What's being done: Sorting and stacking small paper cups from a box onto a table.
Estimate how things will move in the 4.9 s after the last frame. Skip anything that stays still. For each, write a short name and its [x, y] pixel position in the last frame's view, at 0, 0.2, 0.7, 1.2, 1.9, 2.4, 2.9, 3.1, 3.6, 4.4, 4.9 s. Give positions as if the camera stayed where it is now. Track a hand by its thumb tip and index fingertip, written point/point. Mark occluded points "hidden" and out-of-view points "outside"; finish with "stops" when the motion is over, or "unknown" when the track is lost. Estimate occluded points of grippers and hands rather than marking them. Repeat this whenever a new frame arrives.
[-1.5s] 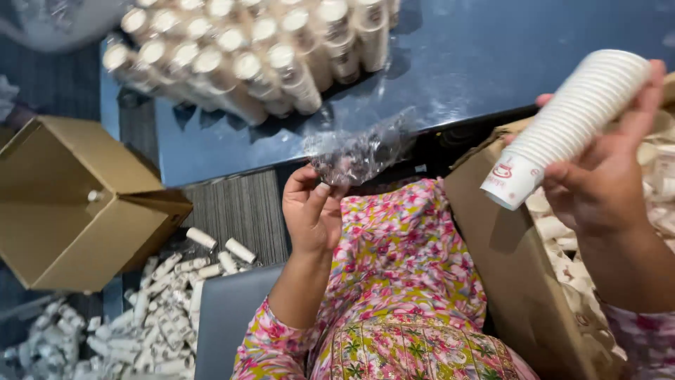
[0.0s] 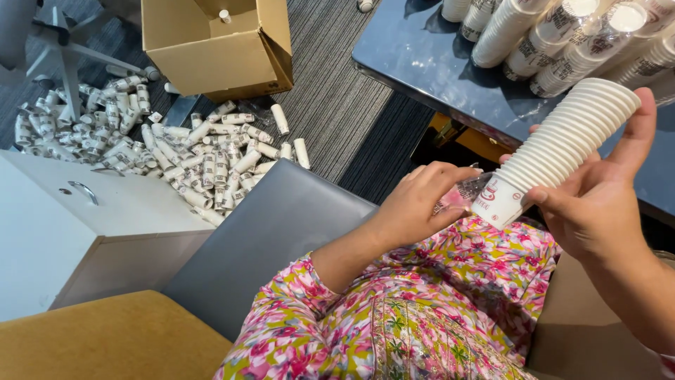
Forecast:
tall stack of white paper cups: [557, 150] [573, 147] [590, 111] [551, 134] [555, 133] [501, 162] [468, 187] [455, 195] [457, 197] [467, 213] [465, 201]
clear printed plastic sleeve: [464, 194] [469, 181] [468, 199] [463, 204] [468, 200] [446, 196] [433, 194] [435, 187] [437, 191] [456, 216] [461, 205]
left hand: [463, 213]/[475, 167] [461, 205]/[464, 167] [460, 221]/[461, 176] [468, 223]/[468, 180] [464, 207]/[454, 171] [463, 212]/[449, 158] [453, 214]/[434, 167] [461, 222]/[445, 180] [465, 225]/[467, 173] [479, 247]/[480, 181] [477, 232]/[471, 174]
right hand: [529, 193]/[638, 106] [553, 191]/[651, 100] [550, 162]/outside [532, 163]/[633, 97] [514, 182]/[647, 120] [495, 197]/[564, 146] [496, 211]/[514, 152] [473, 226]/[489, 146] [485, 199]/[482, 177] [489, 197]/[488, 198] [496, 181]/[492, 181]

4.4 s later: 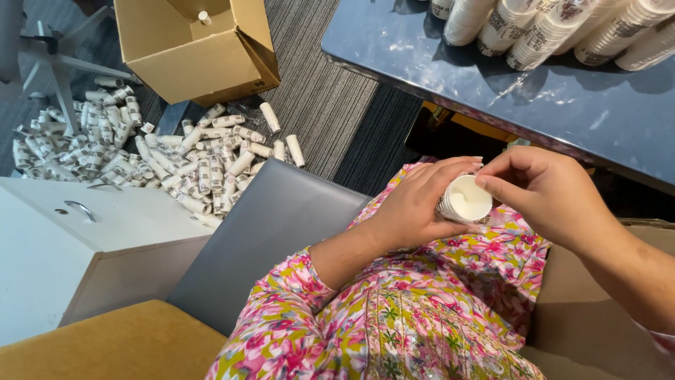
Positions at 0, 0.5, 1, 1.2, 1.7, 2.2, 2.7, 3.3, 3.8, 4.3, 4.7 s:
tall stack of white paper cups: [462, 198] [459, 186] [445, 181] [447, 180] [447, 182] [435, 185] [435, 183] [467, 190] [464, 177] [453, 181] [450, 194]
clear printed plastic sleeve: [451, 203] [455, 191] [445, 183] [447, 182] [447, 182] [435, 187] [435, 183] [476, 193] [474, 177] [452, 188] [450, 196]
left hand: [476, 233]/[474, 166] [473, 218]/[464, 159] [456, 195]/[458, 160] [452, 192]/[457, 152] [444, 180]/[458, 156] [435, 169]/[445, 150] [438, 182]/[441, 168] [477, 217]/[469, 160] [474, 211]/[447, 151] [468, 213]/[460, 169] [467, 218]/[443, 186]
right hand: [485, 181]/[483, 181] [490, 164]/[487, 164] [480, 172]/[478, 168] [476, 172]/[476, 168] [471, 176]/[473, 166] [471, 181]/[469, 161] [454, 201]/[455, 189] [501, 159]/[503, 155] [535, 181]/[518, 152] [468, 200]/[466, 181] [469, 194]/[509, 182]

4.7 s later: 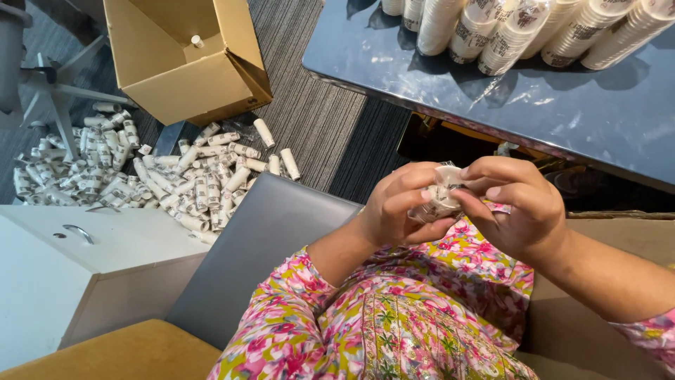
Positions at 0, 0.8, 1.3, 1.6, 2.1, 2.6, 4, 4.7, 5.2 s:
tall stack of white paper cups: [437, 196] [419, 205] [416, 224] [413, 225] [415, 216] [443, 134] [375, 21] [368, 14] outside
clear printed plastic sleeve: [437, 198] [419, 205] [416, 224] [413, 225] [415, 216] [443, 134] [375, 21] [368, 14] outside
left hand: [455, 220]/[429, 189] [434, 212]/[420, 188] [436, 200]/[422, 185] [438, 200]/[426, 185] [443, 193]/[436, 151] [393, 186]/[421, 109] [390, 30]/[354, 20] [372, 26]/[348, 20] [667, 181]/outside
right hand: [455, 196]/[493, 184] [439, 227]/[447, 182] [431, 233]/[430, 178] [433, 231]/[426, 176] [442, 217]/[436, 172] [507, 123]/[511, 103] [463, 158]/[456, 136] [673, 143]/[656, 135] [596, 305]/[601, 280]

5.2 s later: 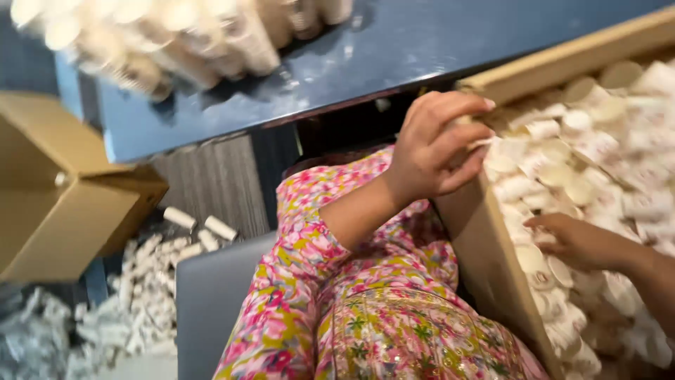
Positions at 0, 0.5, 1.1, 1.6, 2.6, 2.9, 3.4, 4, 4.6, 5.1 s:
short stack of white paper cups: hidden hidden [615, 156] [607, 162] [617, 159] [629, 167] [636, 163] [641, 162] [631, 159] [636, 162]
white paper cup with red print: hidden hidden hidden hidden outside [642, 167] hidden hidden hidden hidden
left hand: [487, 150]/[490, 136] [615, 161]/[631, 117] [580, 171]/[619, 140] [578, 181]/[641, 128] [586, 183]/[655, 120] [592, 190]/outside [592, 179]/[664, 138] [594, 192]/outside [586, 181]/[656, 131] [590, 188]/outside
right hand: [539, 242]/[532, 219] [581, 207]/[585, 184] [602, 196]/[613, 176] [626, 201]/[642, 174] outside [651, 188]/[671, 170] [603, 190]/[595, 180] [670, 177]/outside outside [666, 170]/[671, 145]

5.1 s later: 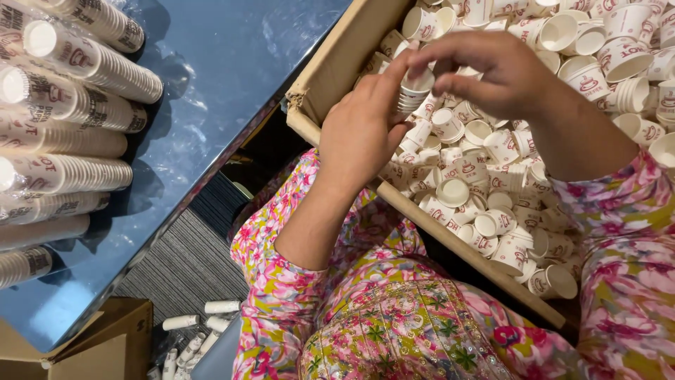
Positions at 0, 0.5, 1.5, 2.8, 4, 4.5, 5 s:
short stack of white paper cups: [413, 90] [401, 82] [386, 70] [395, 69] [367, 60] [407, 79] [399, 81]
white paper cup with red print: hidden hidden hidden hidden hidden [450, 34] [400, 71]
left hand: [409, 128]/[402, 43] [402, 120]/[390, 47] [378, 109]/[372, 46] [384, 108]/[370, 29] [378, 98]/[344, 38] [392, 116]/[383, 39] [399, 116]/[386, 40]
right hand: [437, 79]/[422, 59] [427, 57]/[424, 53] [388, 97]/[383, 84] [430, 49]/[439, 1] [381, 119]/[374, 113] [440, 68]/[444, 9] [417, 88]/[397, 40]

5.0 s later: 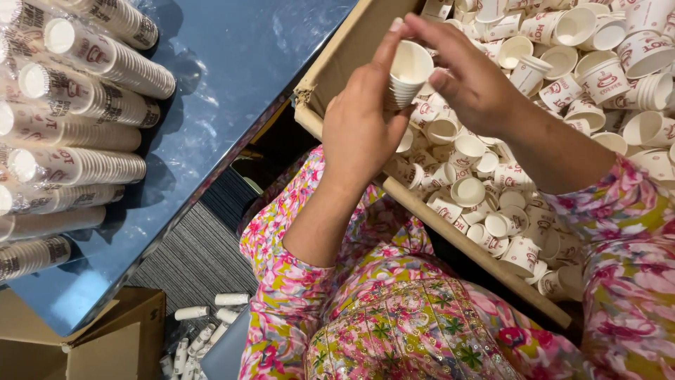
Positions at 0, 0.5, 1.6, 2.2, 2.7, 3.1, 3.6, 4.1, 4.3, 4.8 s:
short stack of white paper cups: [408, 74] [397, 66] [409, 74] [423, 77] [419, 78] [422, 81] [419, 71] [421, 81] [417, 76] [421, 76]
white paper cup with red print: hidden hidden hidden hidden hidden hidden hidden [438, 54] [423, 62] hidden
left hand: [408, 110]/[395, 31] [404, 105]/[363, 24] [409, 113]/[391, 29] [424, 122]/[408, 36] [421, 123]/[402, 32] [418, 124]/[400, 31] [413, 117]/[400, 28] [411, 124]/[386, 26] [408, 121]/[393, 26] [417, 121]/[392, 29]
right hand: [427, 82]/[408, 31] [429, 64]/[425, 47] [482, 64]/[492, 43] [446, 67]/[445, 52] [423, 101]/[416, 81] [486, 39]/[477, 22] [403, 105]/[399, 88] [461, 73]/[455, 60] [450, 71]/[448, 51] [416, 95]/[416, 71]

